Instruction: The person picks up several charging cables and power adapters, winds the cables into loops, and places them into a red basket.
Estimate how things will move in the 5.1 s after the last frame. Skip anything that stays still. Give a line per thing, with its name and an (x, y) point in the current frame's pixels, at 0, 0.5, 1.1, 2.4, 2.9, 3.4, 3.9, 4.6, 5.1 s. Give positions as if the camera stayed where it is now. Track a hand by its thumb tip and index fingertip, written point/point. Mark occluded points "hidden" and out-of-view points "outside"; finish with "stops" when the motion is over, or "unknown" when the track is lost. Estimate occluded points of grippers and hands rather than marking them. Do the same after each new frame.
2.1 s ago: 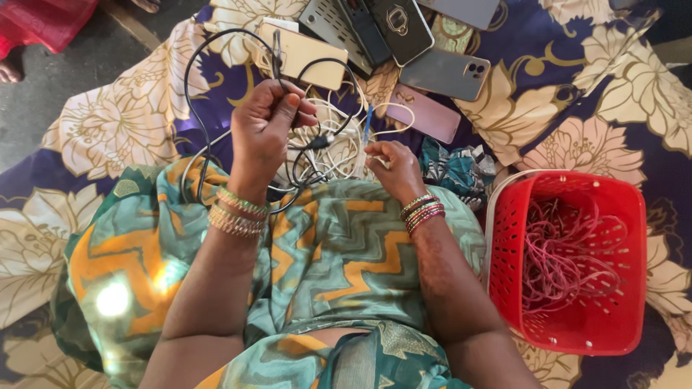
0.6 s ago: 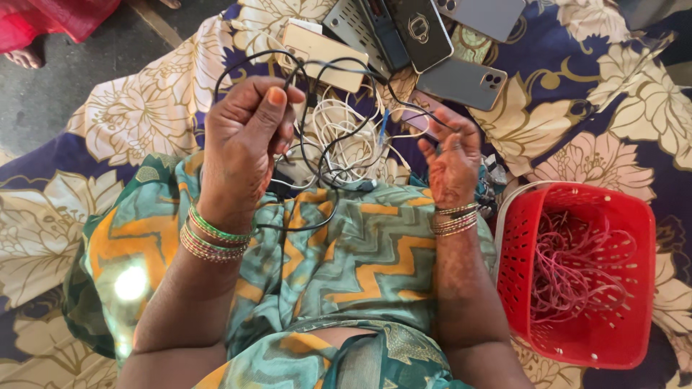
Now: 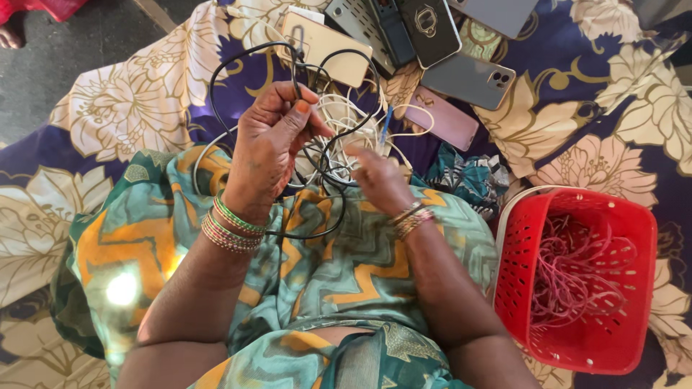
thick black USB cable: (297, 97) (286, 97) (306, 97) (323, 118) (299, 109) (311, 119) (311, 130) (305, 117) (302, 106)
black charger with thin cord: (341, 162) (317, 163) (387, 142) (410, 114) (389, 124) (370, 134) (355, 141) (369, 136) (386, 140)
left hand: (302, 103)/(310, 99) (289, 97)/(297, 93) (288, 93)/(295, 90) (337, 124)/(336, 121) (322, 110)/(325, 97) (332, 130)/(333, 126) (346, 165)/(326, 164) (336, 150)/(325, 143) (330, 140)/(322, 138)
right hand: (356, 167)/(350, 147) (320, 176)/(323, 172) (443, 123)/(432, 126) (542, 135)/(525, 101) (373, 179)/(370, 162) (349, 183)/(338, 162) (360, 151)/(362, 139) (393, 132)/(394, 130) (416, 124)/(414, 125)

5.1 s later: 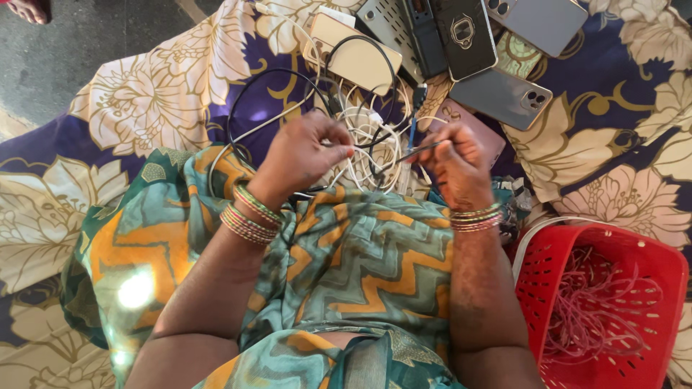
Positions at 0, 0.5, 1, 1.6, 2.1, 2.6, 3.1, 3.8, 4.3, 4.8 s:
thick black USB cable: (328, 113) (336, 124) (325, 115) (324, 117) (335, 134) (340, 131) (333, 124) (351, 138) (355, 115) (349, 121)
black charger with thin cord: (411, 153) (390, 162) (442, 143) (450, 142) (416, 182) (414, 196) (418, 178) (434, 144) (406, 153) (414, 101)
left hand: (353, 150)/(345, 147) (376, 164)/(375, 162) (334, 123)/(325, 124) (373, 143)/(360, 124) (403, 227)/(385, 213) (386, 231)/(383, 228) (370, 219)/(362, 218) (324, 177)/(319, 173) (385, 218)/(381, 210) (340, 144)/(351, 127)
right hand: (443, 139)/(440, 139) (411, 143)/(408, 144) (538, 120)/(530, 119) (517, 124)/(517, 103) (454, 149)/(482, 111) (419, 213)/(416, 206) (477, 167)/(462, 175) (678, 203)/(673, 193) (498, 158)/(475, 158) (655, 160)/(605, 151)

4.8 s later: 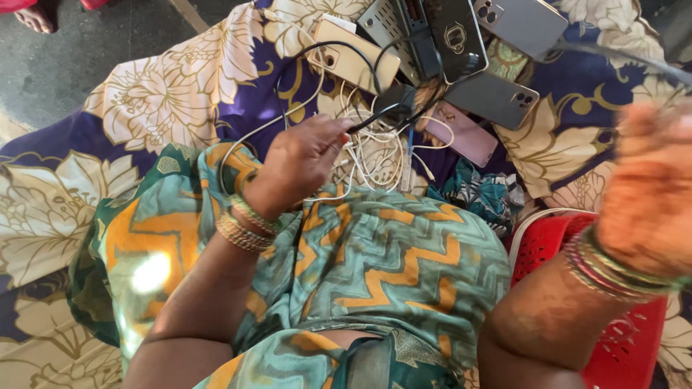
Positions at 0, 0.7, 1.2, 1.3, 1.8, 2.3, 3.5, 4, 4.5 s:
thick black USB cable: (351, 121) (321, 117) (267, 145) (261, 140) (246, 147) (223, 141) (270, 147) (255, 150) (257, 162)
black charger with thin cord: (416, 99) (384, 166) (377, 166) (374, 167) (564, 133) hidden (337, 118) (398, 123) (464, 167)
left hand: (342, 143)/(353, 127) (281, 135)/(305, 124) (205, 70)/(233, 62) (201, 67)/(222, 56) (212, 72)/(207, 43) (163, 72)/(150, 49) (260, 84)/(235, 54) (256, 86)/(223, 61) (237, 69)/(218, 92)
right hand: (643, 153)/(596, 146) (411, 178)/(411, 164) (377, 186)/(384, 152) (372, 186)/(377, 156) (580, 156)/(584, 143) outside (333, 133)/(334, 121) (405, 98)/(405, 98) outside

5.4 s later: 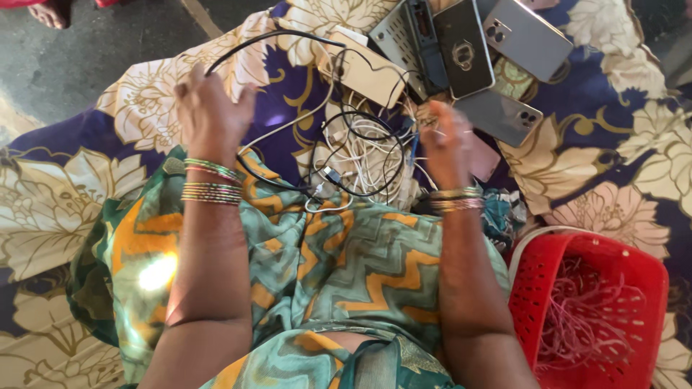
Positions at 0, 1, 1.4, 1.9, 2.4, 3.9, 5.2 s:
thick black USB cable: (254, 162) (284, 131) (301, 162) (290, 148) (303, 156) (279, 151) (284, 154)
black charger with thin cord: (416, 124) (378, 140) (365, 158) (359, 178) (416, 151) (370, 143) (437, 163)
left hand: (253, 88)/(223, 89) (308, 102)/(321, 98) (294, 193)/(321, 170) (252, 125)/(278, 147) (281, 132)/(282, 131) (199, 40)/(240, 42) (96, 43)/(149, 40)
right hand: (419, 126)/(433, 102) (373, 155)/(368, 140) (379, 135)/(365, 101) (371, 187)/(367, 179) (455, 137)/(455, 133) (395, 146)/(398, 106) (672, 202)/(655, 195)

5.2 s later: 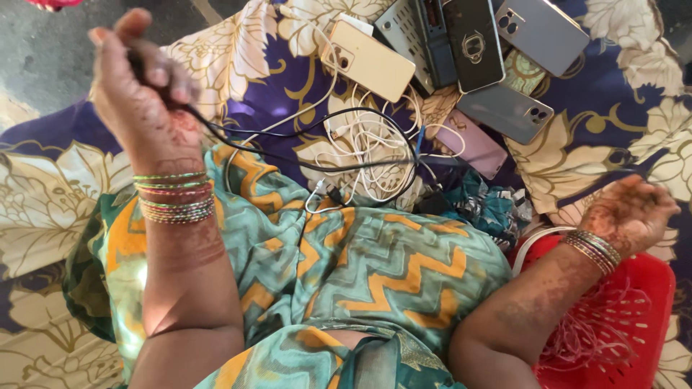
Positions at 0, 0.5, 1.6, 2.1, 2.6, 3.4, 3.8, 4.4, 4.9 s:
thick black USB cable: (287, 151) (282, 126) (369, 148) (364, 147) (360, 142) (340, 141) stops
black charger with thin cord: (443, 162) (482, 154) (418, 122) (402, 125) (369, 130) (385, 152) (389, 140) (372, 134) (387, 146)
left hand: (90, 35)/(145, 32) (260, 82)/(267, 99) (361, 127)/(389, 120) (350, 112)/(373, 114) (333, 103)/(355, 96) (385, 148)/(396, 128) (380, 138)/(388, 160) (374, 125)/(384, 122) (381, 144)/(385, 168)
right hand: (684, 204)/(666, 197) (602, 145)/(590, 148) (463, 130)/(460, 130) (423, 169)/(425, 166) (392, 150)/(391, 136) (386, 183)/(385, 178) (405, 149)/(401, 141) (369, 178)/(379, 169) (419, 142)/(410, 140)

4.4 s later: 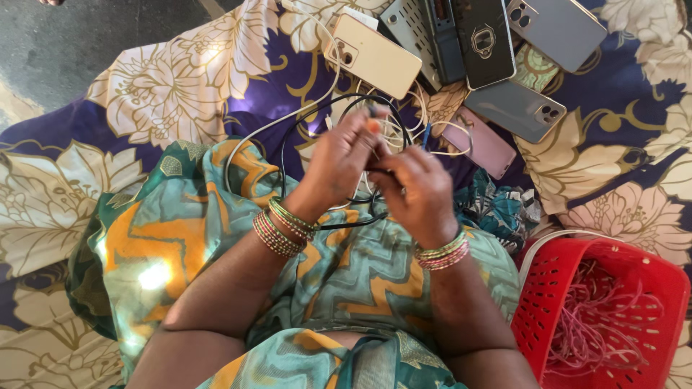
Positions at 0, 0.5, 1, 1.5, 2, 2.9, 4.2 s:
black charger with thin cord: (373, 130) (388, 141) (337, 113) (379, 142) (392, 159) (378, 134) (359, 124)
left hand: (374, 121)/(386, 117) (381, 140)/(385, 165) (330, 102)/(344, 96) (386, 141)/(379, 136) (397, 164)/(395, 181) (381, 137)/(389, 133) (366, 128)/(369, 115)
right hand: (370, 174)/(380, 166) (422, 138)/(413, 136) (363, 174)/(361, 151) (385, 175)/(386, 165) (415, 146)/(421, 149) (376, 177)/(383, 169) (367, 172)/(374, 167)

